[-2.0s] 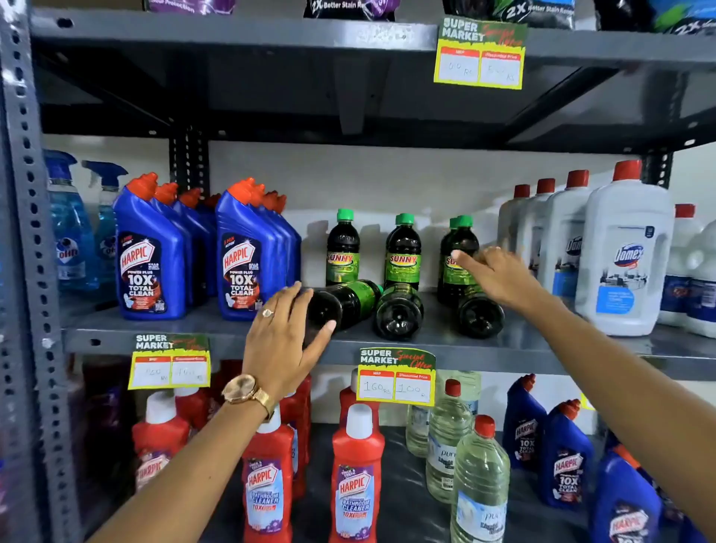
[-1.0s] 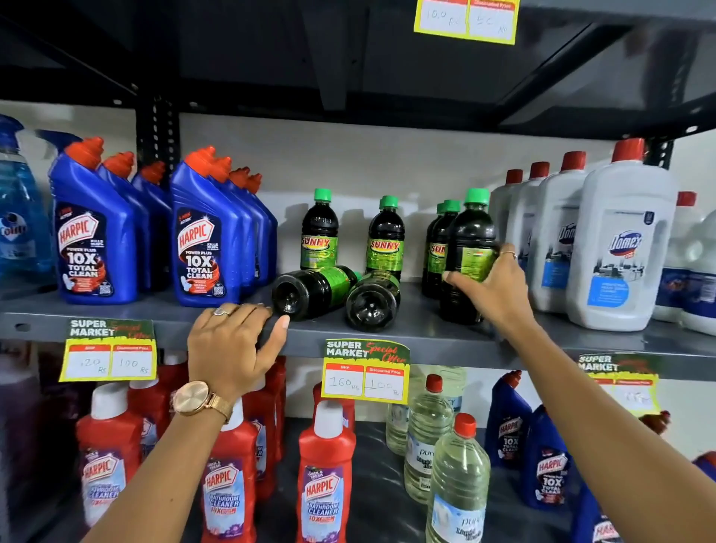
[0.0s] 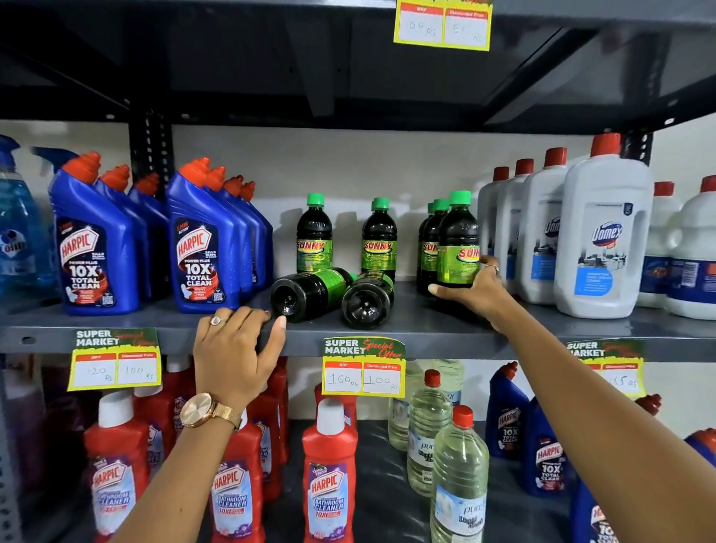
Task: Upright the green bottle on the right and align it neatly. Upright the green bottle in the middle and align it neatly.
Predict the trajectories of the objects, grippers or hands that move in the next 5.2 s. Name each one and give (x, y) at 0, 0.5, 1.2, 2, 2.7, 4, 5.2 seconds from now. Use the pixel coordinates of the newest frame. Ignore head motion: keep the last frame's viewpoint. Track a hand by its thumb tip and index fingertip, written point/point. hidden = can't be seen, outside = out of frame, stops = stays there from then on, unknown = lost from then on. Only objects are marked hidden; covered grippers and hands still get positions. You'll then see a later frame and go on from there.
dark Sunny bottle with green cap: (368, 299) (368, 299) (368, 299) (368, 299) (393, 253) (392, 252) (385, 251)
left hand: (279, 317)/(263, 324) (278, 317)/(261, 324) (278, 317)/(262, 324) (261, 325)/(257, 320) stops
right hand: (427, 287)/(481, 262) (440, 291)/(464, 277) (429, 300)/(459, 282) (371, 255)/(397, 292) (372, 263)/(397, 277) (356, 291)/(410, 273) (324, 257)/(356, 274)

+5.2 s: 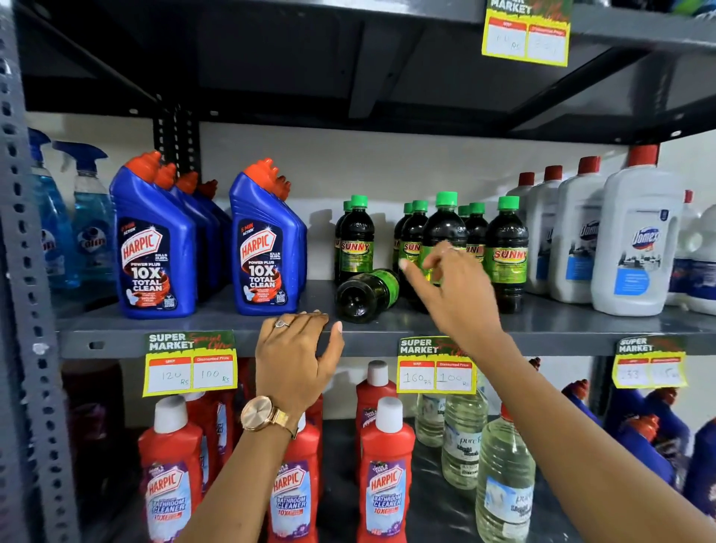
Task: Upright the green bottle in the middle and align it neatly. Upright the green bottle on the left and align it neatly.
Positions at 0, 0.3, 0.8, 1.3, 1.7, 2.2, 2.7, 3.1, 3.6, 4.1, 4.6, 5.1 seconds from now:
dark Sunny bottle with green cap: (368, 294) (368, 294) (372, 281) (363, 251) (373, 252) (365, 251) stops
left hand: (335, 326)/(324, 328) (327, 330)/(321, 325) (320, 321)/(320, 323) (321, 323)/(321, 329) (322, 323)/(323, 329) (321, 323)/(323, 330) (322, 323)/(322, 335) (322, 322)/(323, 331) (408, 309)/(380, 339) (396, 301)/(386, 328) (392, 299)/(388, 326) (390, 299)/(387, 324)
right hand: (402, 259)/(426, 276) (345, 256)/(375, 289) (358, 262)/(374, 289) (336, 282)/(385, 267) (334, 283)/(378, 273) (341, 283)/(370, 278) (344, 297)/(371, 281) (342, 294)/(369, 280) (447, 304)/(475, 285) (427, 301)/(437, 284) (431, 303)/(442, 286) (514, 258)/(544, 245)

